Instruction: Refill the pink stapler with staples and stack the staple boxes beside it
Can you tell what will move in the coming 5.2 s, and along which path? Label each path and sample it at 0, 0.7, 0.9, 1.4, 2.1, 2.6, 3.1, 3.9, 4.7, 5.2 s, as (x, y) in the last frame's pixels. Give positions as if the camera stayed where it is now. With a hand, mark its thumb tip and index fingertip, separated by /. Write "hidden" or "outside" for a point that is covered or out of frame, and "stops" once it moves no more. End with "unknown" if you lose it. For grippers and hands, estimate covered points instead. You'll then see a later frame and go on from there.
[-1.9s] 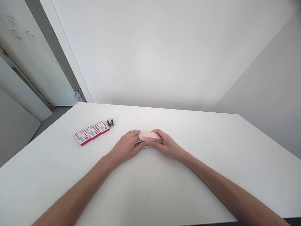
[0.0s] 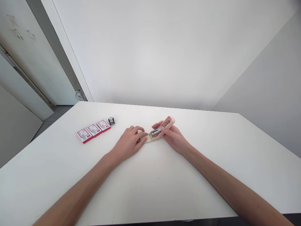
red and white staple box: (104, 126) (104, 126) (108, 128) (121, 135) (144, 146) (154, 144) (150, 139) (147, 136) (141, 137) (140, 132)
metal staple strip: hidden hidden hidden hidden hidden hidden hidden hidden (149, 152) (158, 166)
left hand: (146, 138)/(148, 138) (128, 124)/(128, 120) (119, 126)/(111, 115) (115, 127)/(108, 116) (155, 158)/(149, 138) (152, 140)/(150, 130) (148, 137)/(145, 132) (144, 132)/(142, 132) (141, 128)/(138, 131) (138, 125)/(134, 124)
right hand: (162, 127)/(161, 129) (169, 124)/(169, 122) (170, 127)/(169, 123) (172, 128)/(169, 124) (150, 149)/(143, 148) (155, 141)/(153, 148) (157, 139)/(150, 137) (157, 140)/(157, 143) (150, 155)/(154, 154) (155, 144)/(156, 147)

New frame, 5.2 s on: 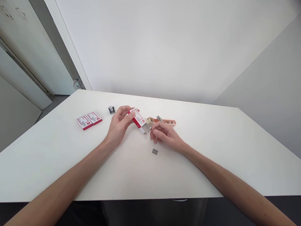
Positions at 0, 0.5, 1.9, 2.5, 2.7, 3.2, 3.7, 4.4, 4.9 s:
red and white staple box: (138, 119) (147, 122) hidden (106, 119) stops
metal staple strip: (155, 151) (155, 151) hidden (156, 140) (156, 135) (158, 120) (162, 118) (162, 118) (159, 120)
left hand: (136, 112)/(132, 112) (144, 120)/(143, 113) (124, 113)/(125, 109) (139, 126)/(141, 122) (139, 127)/(140, 122) (138, 126)/(139, 122) (138, 126)/(138, 122) (141, 128)/(142, 125) (140, 128)/(142, 124)
right hand: (152, 131)/(153, 134) (155, 125)/(160, 127) (148, 155)/(152, 144) (148, 144)/(153, 142) (149, 139)/(152, 139) (163, 117)/(156, 126) (164, 115)/(162, 111) (164, 118)/(160, 118) (163, 120)/(158, 121)

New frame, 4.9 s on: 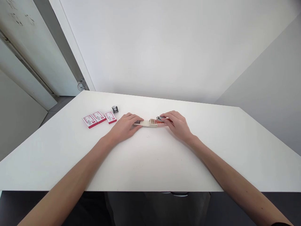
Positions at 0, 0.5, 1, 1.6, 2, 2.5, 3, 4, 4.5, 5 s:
left hand: (142, 126)/(144, 122) (142, 126)/(144, 122) (142, 125)/(143, 122) (140, 124)/(142, 121) (140, 124)/(142, 121) (141, 125)/(142, 121) (147, 132)/(147, 120) (151, 134)/(149, 117) (135, 117)/(131, 109) (132, 119)/(124, 107)
right hand: (164, 118)/(159, 119) (163, 118)/(159, 119) (169, 113)/(164, 115) (165, 117)/(161, 119) (167, 115)/(164, 115) (172, 110)/(171, 103) (165, 117)/(160, 112) (153, 130)/(148, 117) (158, 123)/(158, 109) (159, 124)/(159, 109)

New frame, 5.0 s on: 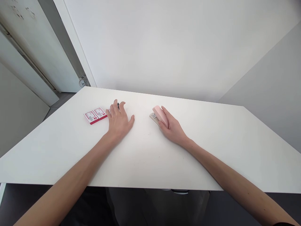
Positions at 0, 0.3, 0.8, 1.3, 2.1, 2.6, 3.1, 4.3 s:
pink stapler: (159, 116) (160, 117) (160, 120) (158, 122) (155, 124) stops
red and white staple box: (109, 113) (112, 113) (124, 119) (137, 124) (147, 132) stops
red and white staple box: (100, 114) (100, 114) (100, 114) (100, 114) (100, 114) (100, 114) (113, 112) (134, 117)
red and white staple box: (91, 117) (91, 117) (91, 117) (91, 117) (91, 117) (91, 117) (105, 114) hidden
left hand: (133, 116)/(126, 104) (133, 116)/(128, 103) (136, 118)/(132, 107) (135, 115)/(131, 110) (150, 128)/(147, 120) (128, 113)/(120, 103) (132, 116)/(128, 106) (138, 118)/(135, 110)
right hand: (160, 122)/(161, 106) (160, 122)/(162, 107) (158, 122)/(160, 109) (156, 126)/(158, 110) (155, 127)/(155, 112) stops

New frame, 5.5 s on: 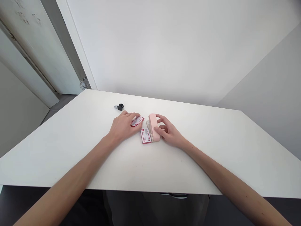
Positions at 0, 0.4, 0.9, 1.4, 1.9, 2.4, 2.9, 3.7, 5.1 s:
red and white staple box: (137, 121) (142, 127) (143, 132) (145, 133) (147, 134) (146, 137) (147, 138) stops
red and white staple box: hidden hidden (138, 129) (140, 128) (142, 130) (142, 131) (147, 131) stops
left hand: (141, 122)/(140, 118) (144, 130)/(145, 122) (152, 144)/(148, 121) (154, 137)/(149, 120) (150, 136)/(151, 123) (148, 132)/(147, 125) (152, 139)/(150, 126) (151, 145)/(151, 123) (150, 135)/(150, 122)

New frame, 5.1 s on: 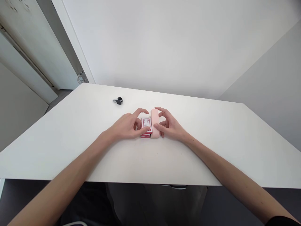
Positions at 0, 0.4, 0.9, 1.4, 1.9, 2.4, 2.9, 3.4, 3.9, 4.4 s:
black staple remover: (119, 100) (119, 100) (119, 100) (119, 100) (119, 100) (127, 102) (130, 104) (132, 103) (133, 102) (141, 105)
left hand: (149, 129)/(149, 116) (150, 136)/(150, 119) (149, 138)/(150, 123) (149, 126)/(146, 116) (128, 112)/(121, 98) (131, 113)/(130, 103) (132, 114)/(133, 106) (134, 114)/(132, 103) (134, 114)/(135, 107) (135, 117)/(141, 112)

